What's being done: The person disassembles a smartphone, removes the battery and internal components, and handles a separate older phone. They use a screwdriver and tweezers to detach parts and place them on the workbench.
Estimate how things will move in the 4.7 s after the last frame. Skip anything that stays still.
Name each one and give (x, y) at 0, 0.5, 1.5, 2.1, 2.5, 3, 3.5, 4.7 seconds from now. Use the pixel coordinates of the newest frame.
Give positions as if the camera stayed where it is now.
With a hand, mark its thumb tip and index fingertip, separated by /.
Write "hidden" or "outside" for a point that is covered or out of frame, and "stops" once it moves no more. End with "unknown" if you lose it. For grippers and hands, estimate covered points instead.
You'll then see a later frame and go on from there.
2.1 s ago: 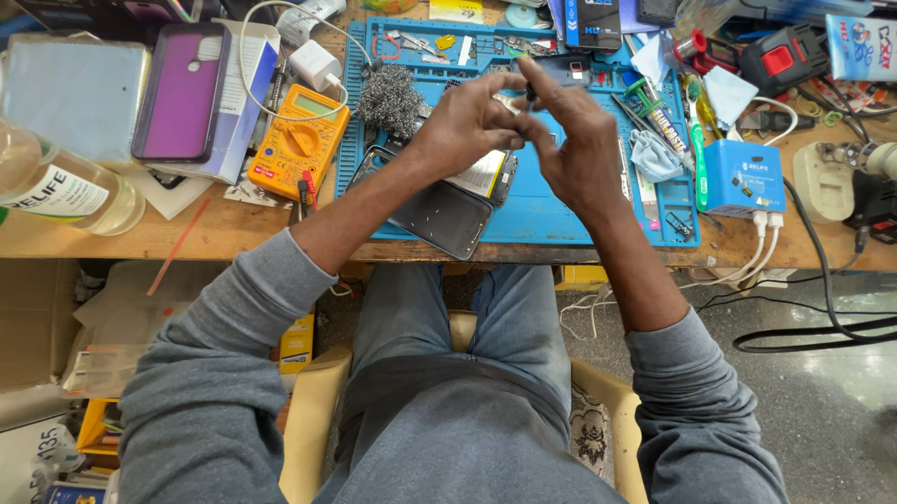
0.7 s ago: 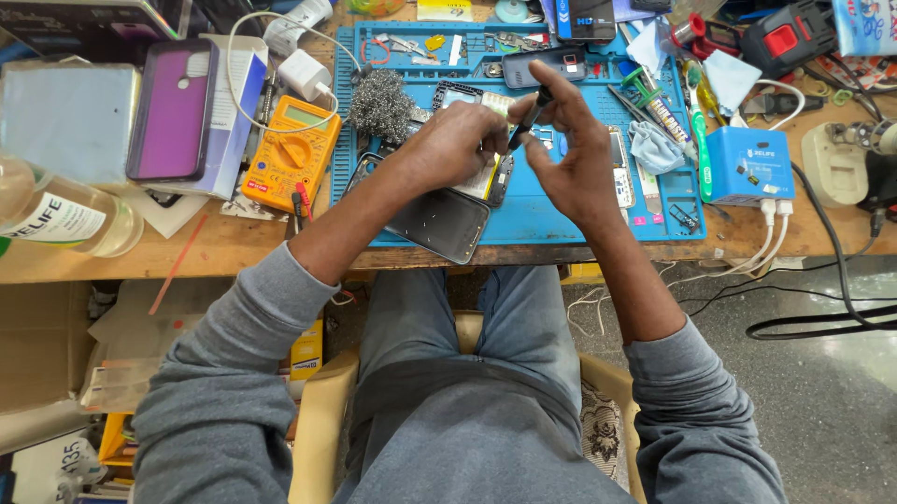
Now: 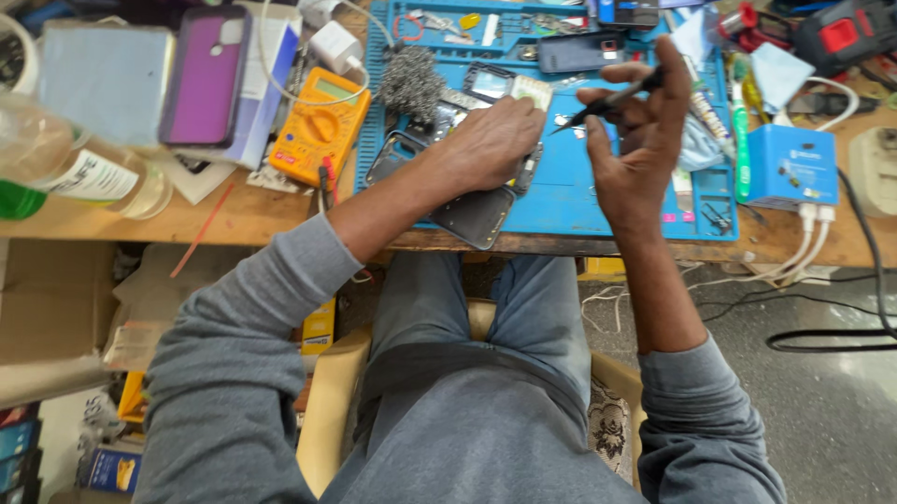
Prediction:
black precision screwdriver: (605, 104) (618, 114) (608, 123) (613, 122) (608, 121) (574, 108) (574, 110) (565, 103)
left hand: (518, 149)/(529, 130) (528, 145)/(535, 128) (524, 147)/(531, 135) (510, 135)/(519, 122) (453, 171)/(466, 162) (510, 191)/(533, 155) (512, 196)/(530, 156) (508, 201)/(528, 161)
right hand: (586, 121)/(664, 55) (601, 132)/(682, 72) (592, 138)/(673, 82) (598, 136)/(680, 86) (594, 126)/(673, 84) (558, 115)/(600, 54) (539, 111)/(593, 62) (547, 112)/(560, 37)

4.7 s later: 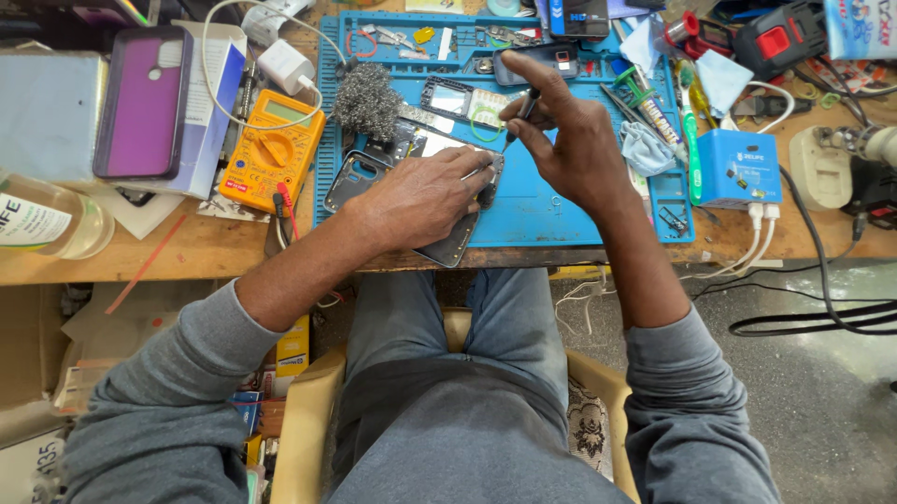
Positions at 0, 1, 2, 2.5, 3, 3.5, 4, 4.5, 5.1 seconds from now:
black precision screwdriver: (521, 116) hidden (520, 117) (525, 111) (524, 114) (523, 117) (522, 119) (572, 113) (546, 170)
opened smartphone with white battery: (446, 155) (434, 156) (442, 164) (442, 167) (415, 163) (412, 162) (438, 162) stops
left hand: (473, 213)/(491, 172) (454, 195)/(472, 164) (459, 169)/(478, 157) (484, 152)/(488, 149) (456, 150)/(461, 134) (447, 144)/(443, 115) (481, 148)/(486, 144) (498, 140)/(493, 140) (421, 212)/(418, 188)
right hand: (505, 124)/(512, 52) (470, 128)/(490, 58) (507, 129)/(516, 59) (516, 132)/(523, 54) (479, 122)/(484, 59) (482, 130)/(484, 61) (512, 134)/(536, 44) (550, 122)/(622, 59) (539, 154)/(536, 116)

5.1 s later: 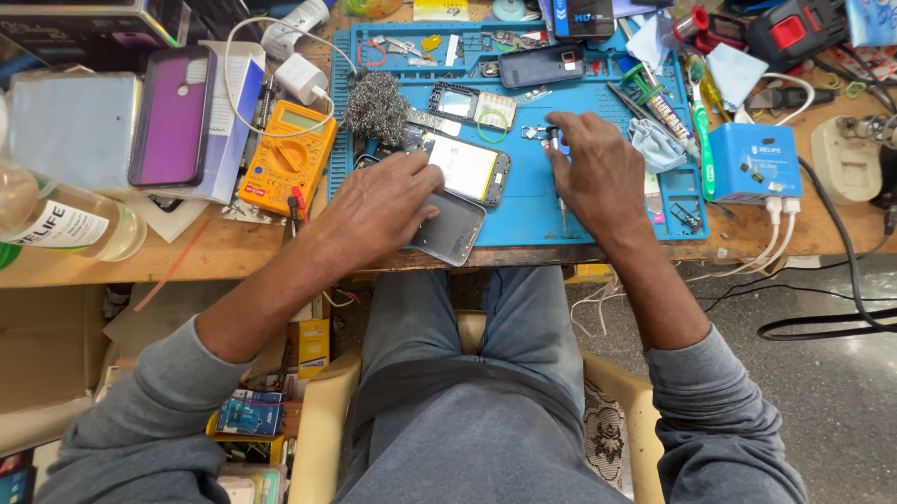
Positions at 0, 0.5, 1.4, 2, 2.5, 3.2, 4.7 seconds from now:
opened smartphone with white battery: (451, 164) (461, 169) (459, 165) (456, 164) (459, 166) (447, 164) (434, 181)
small black phone speaker module: (498, 181) (498, 181) (498, 181) (502, 176) (533, 159) hidden (572, 148)
left hand: (436, 214)/(432, 190) (462, 173)/(474, 171) (468, 186)/(473, 178) (469, 187)/(477, 173) (461, 187)/(473, 172) (384, 145)/(402, 127) (496, 182)/(497, 187)
right hand: (551, 155)/(548, 118) (514, 150)/(493, 107) (511, 146)/(492, 109) (515, 178)/(482, 144) (557, 140)/(537, 121) (521, 168)/(519, 164) (549, 235)/(554, 230)

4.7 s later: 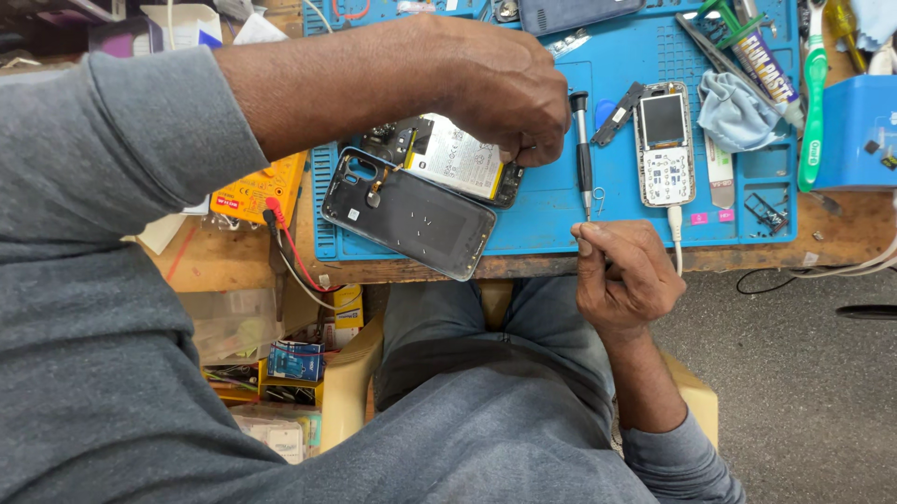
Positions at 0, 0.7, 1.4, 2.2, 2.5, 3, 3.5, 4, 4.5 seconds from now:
metal tweezers: (708, 48) (708, 48) (708, 48) (704, 29) outside (665, 32) (601, 62) (585, 53) (577, 58)
opened smartphone with white battery: (443, 154) (447, 153) (463, 148) (459, 134) stops
left hand: (518, 155)/(519, 160) (483, 151)/(502, 139) (469, 186)/(506, 147) (512, 214)/(504, 141) (511, 212)/(506, 138) (513, 218)/(509, 138) (514, 221)/(508, 139) stops
right hand: (580, 227)/(586, 225) (579, 222)/(586, 215) (684, 160)/(697, 140) (736, 51)/(737, 50) outside (630, 59)/outside (582, 73)/(621, 20) (570, 64)/(591, 25) (563, 70)/(596, 6)

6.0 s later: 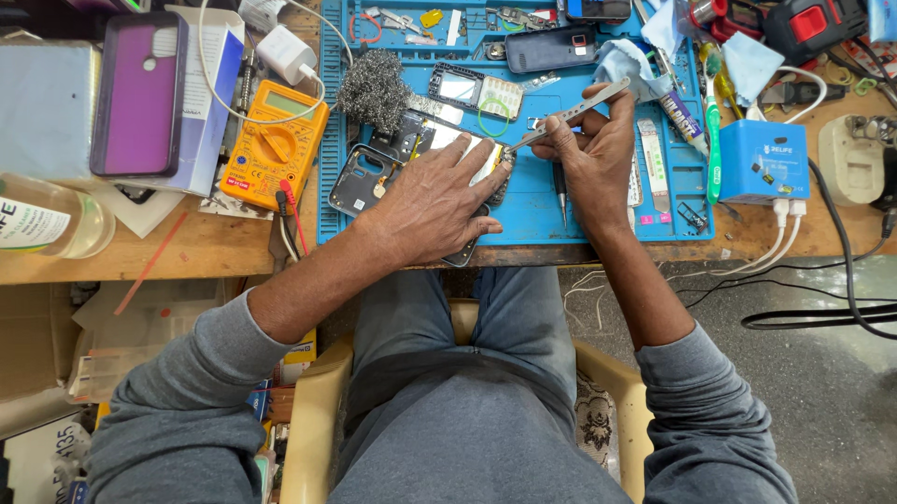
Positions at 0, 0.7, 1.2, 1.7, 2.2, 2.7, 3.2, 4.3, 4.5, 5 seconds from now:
metal tweezers: (569, 115) (573, 114) (573, 113) (573, 121) (570, 151) (570, 151) (571, 149) (573, 147) (565, 153) (616, 163)
left hand: (501, 235)/(503, 162) (500, 238)/(504, 162) (501, 236)/(503, 159) (500, 237)/(503, 160) (501, 240)/(505, 161) (503, 245)/(503, 162) (506, 245)/(504, 164) (500, 238)/(504, 162) (500, 236)/(506, 167) (461, 184)/(482, 128)
right hand: (553, 116)/(585, 91) (553, 118)/(578, 96) (552, 117)/(577, 95) (552, 124)/(578, 105) (530, 153)/(532, 150) (530, 153)/(532, 147) (527, 155)/(531, 149) (527, 150)/(536, 144) (523, 155)/(526, 146) (575, 151)/(582, 140)

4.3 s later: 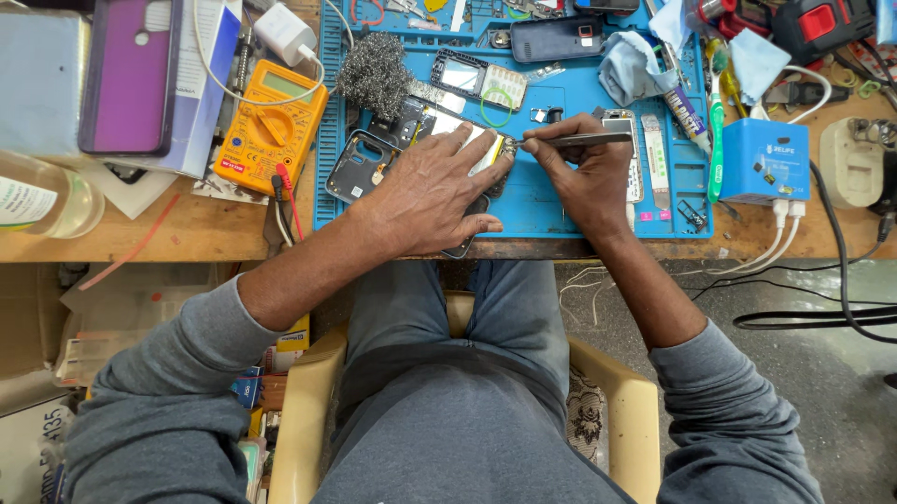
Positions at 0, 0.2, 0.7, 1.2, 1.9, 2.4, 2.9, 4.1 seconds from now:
metal tweezers: (576, 140) (567, 146) (619, 158) (588, 198) (600, 150) (603, 149) (590, 151) (581, 165)
left hand: (498, 231)/(505, 154) (498, 229)/(507, 159) (460, 175)/(484, 118) (460, 177)/(487, 126) (372, 226)/(370, 127) (372, 237)/(374, 141) (374, 237)/(370, 155) (383, 201)/(371, 190)
right hand: (529, 142)/(538, 137) (524, 147)/(528, 138) (578, 145)/(586, 133) (552, 189)/(560, 174) (586, 162)/(607, 133) (591, 165)/(612, 136) (593, 164)/(615, 133) (466, 237)/(440, 206)

